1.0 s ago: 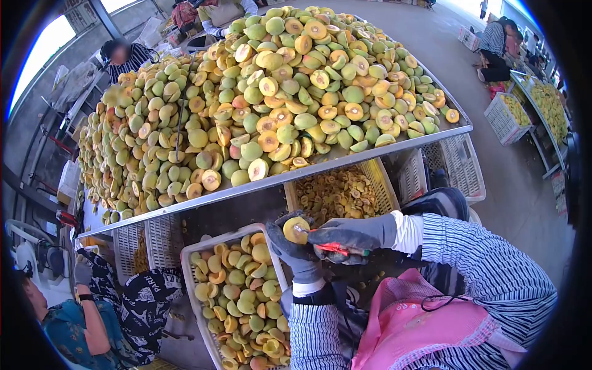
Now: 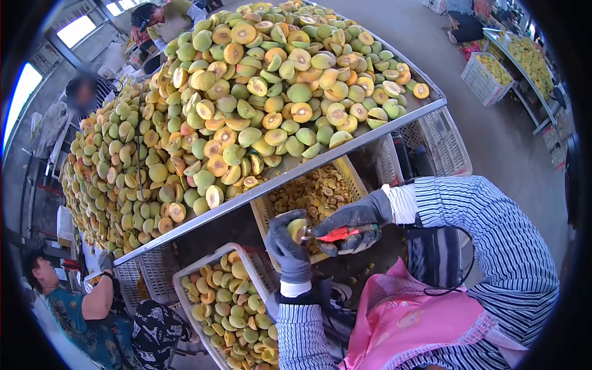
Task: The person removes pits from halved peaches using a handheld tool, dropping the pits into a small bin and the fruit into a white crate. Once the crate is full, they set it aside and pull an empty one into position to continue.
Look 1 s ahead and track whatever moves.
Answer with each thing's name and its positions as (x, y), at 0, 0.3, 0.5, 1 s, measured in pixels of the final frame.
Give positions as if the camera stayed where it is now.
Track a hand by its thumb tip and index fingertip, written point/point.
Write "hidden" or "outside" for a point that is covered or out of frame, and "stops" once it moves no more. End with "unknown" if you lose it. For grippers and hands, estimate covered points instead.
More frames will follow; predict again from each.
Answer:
peach half: (297, 230) (301, 219) (285, 225) (277, 265)
red-handled pitting tool: (335, 234) (324, 222) (322, 208) (292, 249)
left hand: (286, 219)/(297, 216) (271, 205)/(299, 208) (258, 217)/(279, 212) (249, 262)/(274, 249)
right hand: (318, 232)/(330, 253) (323, 234)/(337, 235) (329, 221)/(335, 202) (302, 253)/(298, 238)

